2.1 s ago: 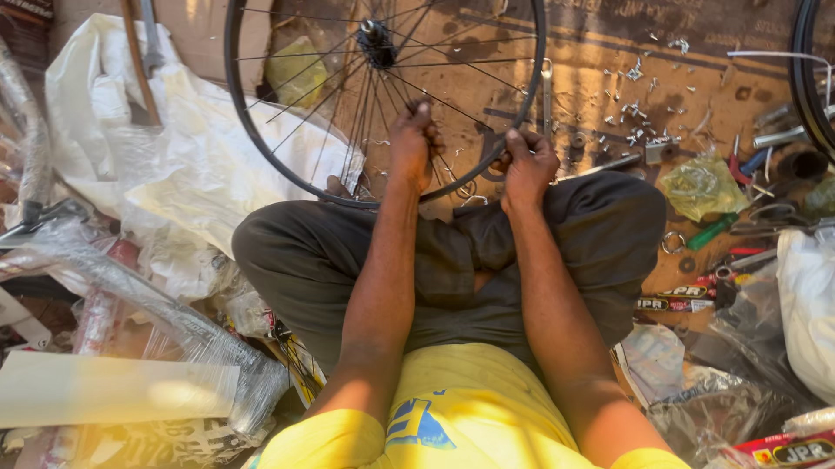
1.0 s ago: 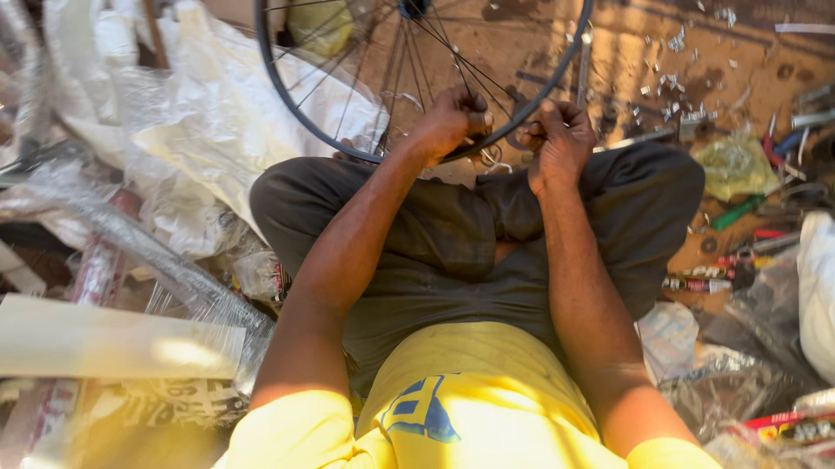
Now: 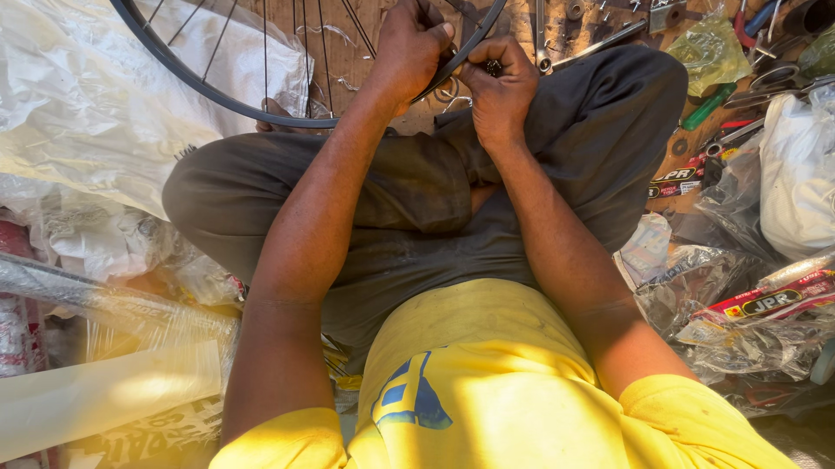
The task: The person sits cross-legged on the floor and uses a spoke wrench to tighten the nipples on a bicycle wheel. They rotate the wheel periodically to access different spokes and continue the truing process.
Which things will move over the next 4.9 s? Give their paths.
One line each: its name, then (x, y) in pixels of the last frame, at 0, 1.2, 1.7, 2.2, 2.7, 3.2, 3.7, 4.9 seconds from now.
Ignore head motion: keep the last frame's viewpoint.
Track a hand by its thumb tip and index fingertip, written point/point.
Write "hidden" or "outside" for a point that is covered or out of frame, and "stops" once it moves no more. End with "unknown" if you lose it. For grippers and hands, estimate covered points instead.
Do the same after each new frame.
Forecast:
black spoked bicycle wheel: (307, 26) outside outside outside outside outside (326, 22) (314, 36)
left hand: (448, 23)/(440, 28) (451, 37)/(420, 23) (460, 31)/(439, 51) (452, 46)/(445, 47) (460, 46)/(438, 64) (443, 50)/(428, 67) (432, 68)/(409, 80) (444, 37)/(429, 31)
right hand: (460, 60)/(471, 59) (459, 61)/(463, 54) (459, 71)/(464, 59) (457, 69)/(463, 60) (534, 21)/(530, 9) (550, 5)/outside (497, 24)/(498, 24) (461, 66)/(466, 64)

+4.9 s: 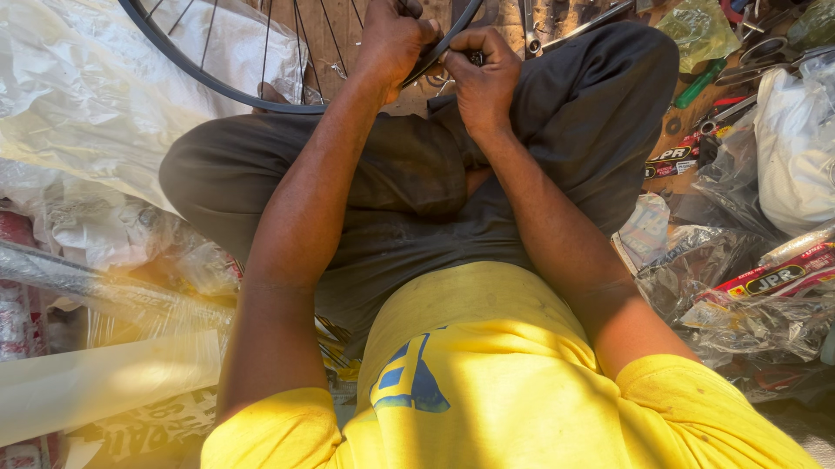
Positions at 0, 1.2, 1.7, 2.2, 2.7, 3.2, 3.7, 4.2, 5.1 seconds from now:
black spoked bicycle wheel: (300, 23) (294, 5) outside outside (303, 1) outside outside outside outside
left hand: (431, 23)/(416, 18) (442, 15)/(422, 35) (439, 24)/(428, 31) (442, 24)/(431, 38) (443, 29)/(433, 33) (438, 61)/(433, 46) (436, 40)/(425, 23) (434, 63)/(441, 24) outside
right hand: (448, 51)/(453, 49) (445, 53)/(447, 36) (449, 48)/(452, 40) (460, 46)/(461, 35) (487, 23)/(483, 0) outside outside outside outside

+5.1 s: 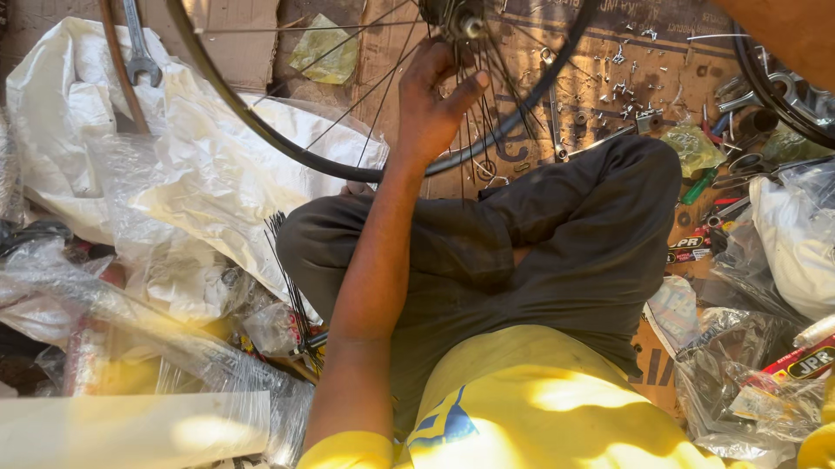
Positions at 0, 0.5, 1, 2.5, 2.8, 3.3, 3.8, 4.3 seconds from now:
black spoked bicycle wheel: (417, 33) (437, 20) (428, 21) (420, 20) (422, 28) (426, 32) (420, 34) (419, 35)
left hand: (483, 79)/(467, 47) (476, 63)/(470, 52) (439, 63)/(422, 63) (417, 65)/(422, 69) (420, 67)/(415, 70) (429, 79)/(430, 72) (430, 67)/(430, 62) (434, 77)/(433, 73)

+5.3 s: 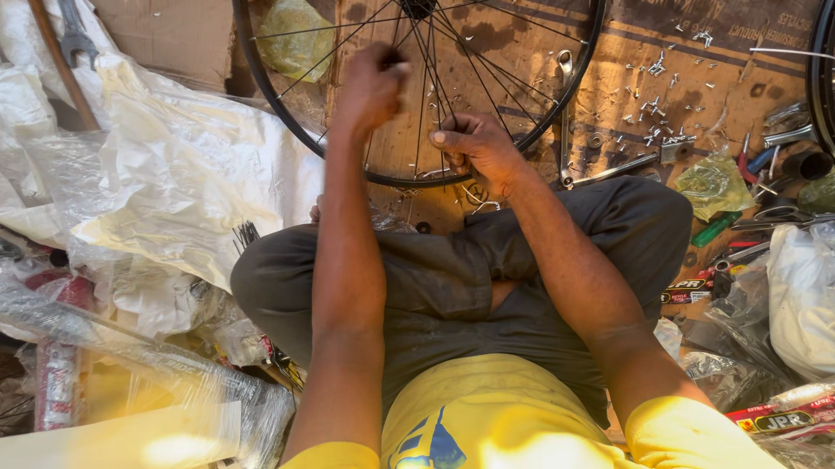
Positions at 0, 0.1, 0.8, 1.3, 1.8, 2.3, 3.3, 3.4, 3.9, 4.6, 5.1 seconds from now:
black spoked bicycle wheel: (417, 26) (414, 31) (426, 28) (425, 20) (385, 35) (368, 111) (380, 133) (379, 131) (377, 127) (369, 123) (369, 120)
left hand: (393, 62)/(396, 57) (360, 57)/(361, 49) (414, 150)/(404, 151) (434, 155)/(420, 160) (453, 142)/(437, 142) (455, 141)/(444, 140) (470, 143)/(459, 141) (470, 143)/(460, 140) (470, 140)/(459, 135) (466, 158)/(454, 160) (463, 162)/(455, 163)
right hand: (435, 138)/(442, 141) (434, 139)/(441, 141) (434, 149)/(448, 144) (463, 140)/(477, 142) (476, 103)/(492, 103) unknown

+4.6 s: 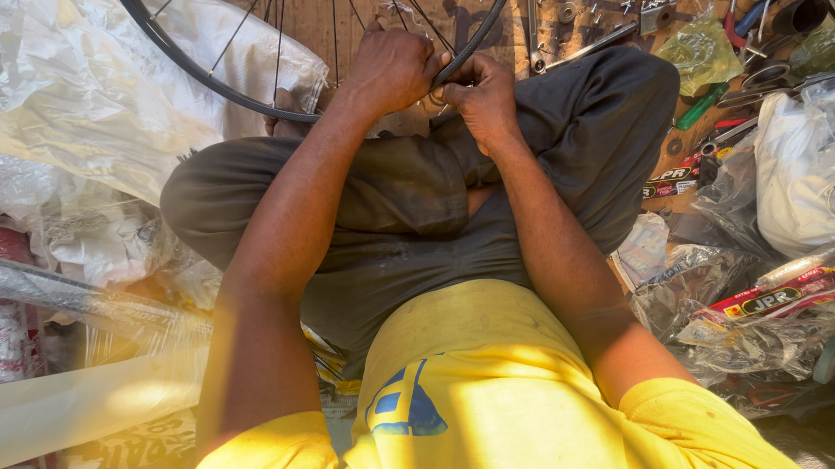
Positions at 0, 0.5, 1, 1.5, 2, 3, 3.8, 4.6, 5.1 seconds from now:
black spoked bicycle wheel: (313, 23) (313, 20) (311, 21) (311, 19) (306, 22) (288, 28) (293, 37) (294, 24) (295, 13)
left hand: (434, 63)/(421, 69) (430, 68)/(422, 72) (430, 65)/(419, 72) (431, 67)/(419, 72) (410, 68)/(397, 74) (409, 54)/(413, 44) (411, 58)/(415, 50) (427, 32)/(411, 44) (427, 41)/(417, 47)
right hand: (444, 89)/(447, 81) (473, 69)/(478, 63) (509, 29)/(509, 16) (516, 22)/(508, 18) (492, 32)/(489, 24) (429, 66)/(434, 59) stops

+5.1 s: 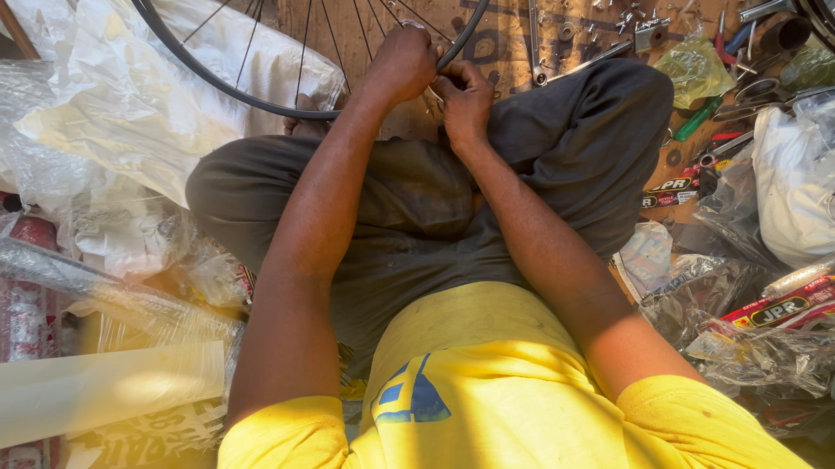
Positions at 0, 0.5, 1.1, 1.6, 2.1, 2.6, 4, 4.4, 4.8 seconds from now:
black spoked bicycle wheel: (311, 23) (306, 11) (309, 17) (308, 13) (305, 16) (390, 8) outside outside (318, 7)
left hand: (434, 50)/(424, 56) (433, 49)/(422, 55) (435, 46)/(424, 53) (433, 46)/(423, 53) (448, 60)/(427, 65) (373, 64)/(382, 56) outside outside (381, 2)/outside
right hand: (436, 74)/(437, 68) (432, 82)/(437, 69) (485, 51)/(484, 40) (487, 39)/(485, 32) (497, 30)/(497, 21) (531, 27)/(530, 18) unknown

